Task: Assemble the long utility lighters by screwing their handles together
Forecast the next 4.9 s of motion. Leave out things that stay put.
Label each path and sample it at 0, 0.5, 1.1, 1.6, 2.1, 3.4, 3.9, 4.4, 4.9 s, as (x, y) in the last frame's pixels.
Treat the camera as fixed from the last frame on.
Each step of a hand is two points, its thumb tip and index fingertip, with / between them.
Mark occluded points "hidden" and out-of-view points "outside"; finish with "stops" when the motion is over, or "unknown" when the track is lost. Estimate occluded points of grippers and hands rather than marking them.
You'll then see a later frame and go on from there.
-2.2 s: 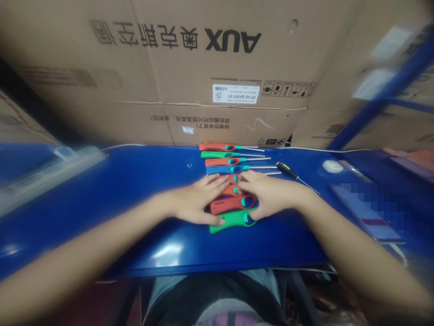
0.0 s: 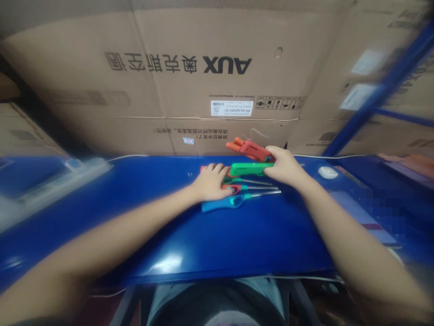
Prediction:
black and yellow screwdriver: (285, 181) (285, 181) (285, 181) (285, 181) (285, 181) (279, 167) (219, 167) (234, 168) (253, 211)
bunch of orange, red and green lighters: (251, 157) (223, 160) (213, 166) stops
blue utility lighter: (227, 203) (222, 228) (224, 231) (224, 231) (224, 231) (230, 238) (242, 229) (246, 226) (242, 226)
red utility lighter: (229, 188) (225, 209) (224, 210) (225, 212) (226, 211) (223, 220) (231, 213) stops
green utility lighter: (231, 180) (230, 199) (228, 199) (231, 200) (231, 201) (218, 207) (225, 201) (223, 198) (221, 200)
red utility lighter: (229, 174) (232, 191) (230, 191) (230, 192) (230, 192) (222, 193) (225, 188) (227, 187) (223, 188)
left hand: (233, 190)/(230, 171) (230, 209)/(229, 184) (232, 210)/(229, 184) (233, 210)/(228, 184) (235, 209)/(227, 184) (221, 243)/(217, 192) (233, 225)/(221, 188) (233, 214)/(220, 183) (224, 204)/(209, 177)
right hand: (264, 168)/(262, 163) (236, 165)/(233, 161) (226, 172)/(219, 160) (221, 172)/(220, 160) (223, 174)/(216, 164) (276, 167)/(279, 164) (217, 164)/(222, 166) (231, 166)/(237, 167) (253, 231)/(247, 218)

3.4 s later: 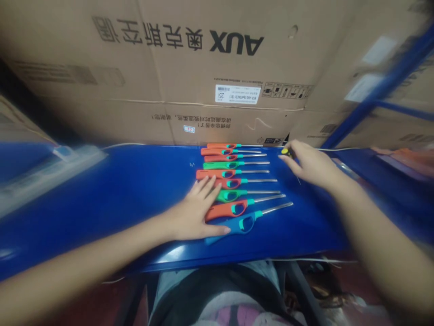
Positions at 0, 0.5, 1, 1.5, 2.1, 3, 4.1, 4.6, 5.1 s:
black and yellow screwdriver: (289, 156) (238, 154) (252, 155) (261, 199) (244, 202) (254, 176) (226, 189) (233, 191) (229, 187)
blue utility lighter: (236, 225) (247, 217) (251, 214) (247, 214) (232, 216) (243, 215) (238, 217) stops
red utility lighter: (229, 209) (236, 202) stops
green utility lighter: (229, 196) (235, 190) (235, 187) (231, 189) (227, 190) stops
red utility lighter: (227, 183) (230, 178) (232, 177) (218, 183) stops
left hand: (227, 231)/(221, 182) (239, 213)/(224, 178) (239, 203)/(223, 173) (228, 194)/(211, 167) (226, 195)/(214, 170) (227, 228)/(223, 217) stops
right hand: (281, 158)/(283, 155) (226, 152)/(230, 155) (239, 155)/(244, 156) (259, 219)/(252, 206) (241, 221)/(239, 209) (248, 169)/(234, 168) (209, 190)/(222, 183) (228, 190)/(219, 180) (223, 189)/(215, 173)

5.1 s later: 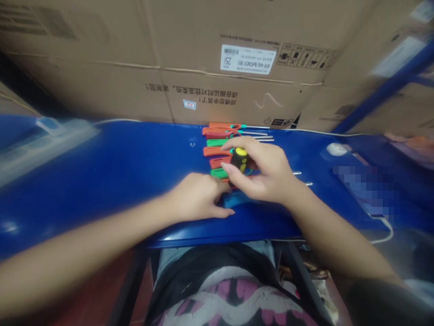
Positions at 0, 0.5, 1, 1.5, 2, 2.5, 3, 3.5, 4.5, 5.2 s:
black and yellow screwdriver: (237, 165) (236, 169) (241, 170) (247, 166) (233, 172) (242, 164) (242, 167) stops
left hand: (230, 211)/(221, 199) (229, 209)/(220, 199) (229, 209)/(231, 196) (228, 209)/(230, 199) (229, 209)/(231, 198) (228, 209)/(230, 200) stops
right hand: (228, 168)/(220, 150) (230, 168)/(220, 159) (235, 175)/(220, 157) (234, 169)/(228, 154) (228, 173)/(217, 166) (234, 170)/(225, 153) (229, 176)/(215, 151) (232, 173)/(223, 151) (234, 177)/(217, 152) (236, 170)/(219, 146)

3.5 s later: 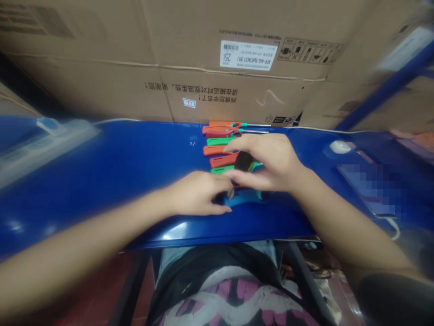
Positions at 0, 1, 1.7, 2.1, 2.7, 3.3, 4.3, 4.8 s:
black and yellow screwdriver: (243, 165) (242, 168) (244, 166) (241, 170) (243, 166) (247, 165) (255, 162) (254, 163)
left hand: (229, 210)/(229, 200) (231, 212)/(228, 202) (232, 212)/(230, 202) (232, 210)/(227, 202) (232, 211)/(228, 202) (231, 213)/(228, 201) (231, 201)/(226, 200) (233, 199)/(225, 197)
right hand: (231, 172)/(222, 150) (233, 176)/(216, 151) (236, 169)/(218, 145) (235, 181)/(215, 152) (234, 177)/(222, 158) (236, 169)/(232, 163) (246, 157)/(246, 162) (245, 158)/(245, 162)

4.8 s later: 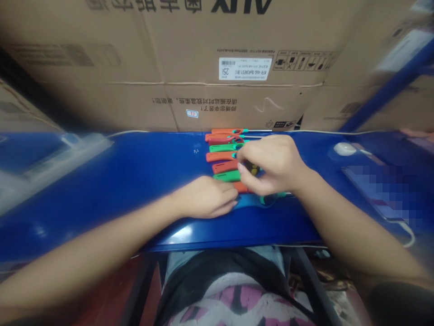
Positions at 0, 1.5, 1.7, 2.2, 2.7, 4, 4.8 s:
black and yellow screwdriver: (252, 168) (255, 165) (255, 164) (256, 159) (254, 152) (221, 159) (226, 158)
left hand: (235, 204)/(228, 202) (237, 200)/(228, 201) (233, 182)/(226, 184) (194, 148)/(192, 150) (208, 165)/(207, 163) (222, 196)/(227, 190) (222, 196)/(226, 190)
right hand: (243, 165)/(244, 168) (246, 160)/(246, 164) (247, 160)/(247, 163) (248, 156)/(248, 160) (245, 151)/(244, 148) (215, 166)/(216, 161) (218, 164)/(218, 157)

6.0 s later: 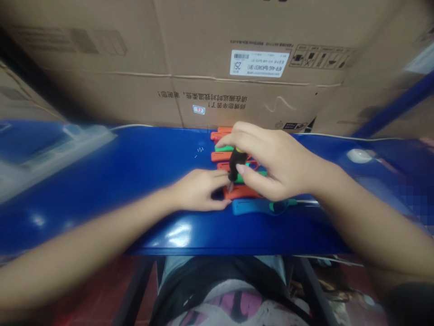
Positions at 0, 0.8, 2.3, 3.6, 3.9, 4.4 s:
right hand: (234, 168)/(225, 158) (237, 161)/(220, 146) (233, 161)/(225, 146) (235, 169)/(221, 152) (233, 168)/(222, 152) (235, 166)/(219, 144)

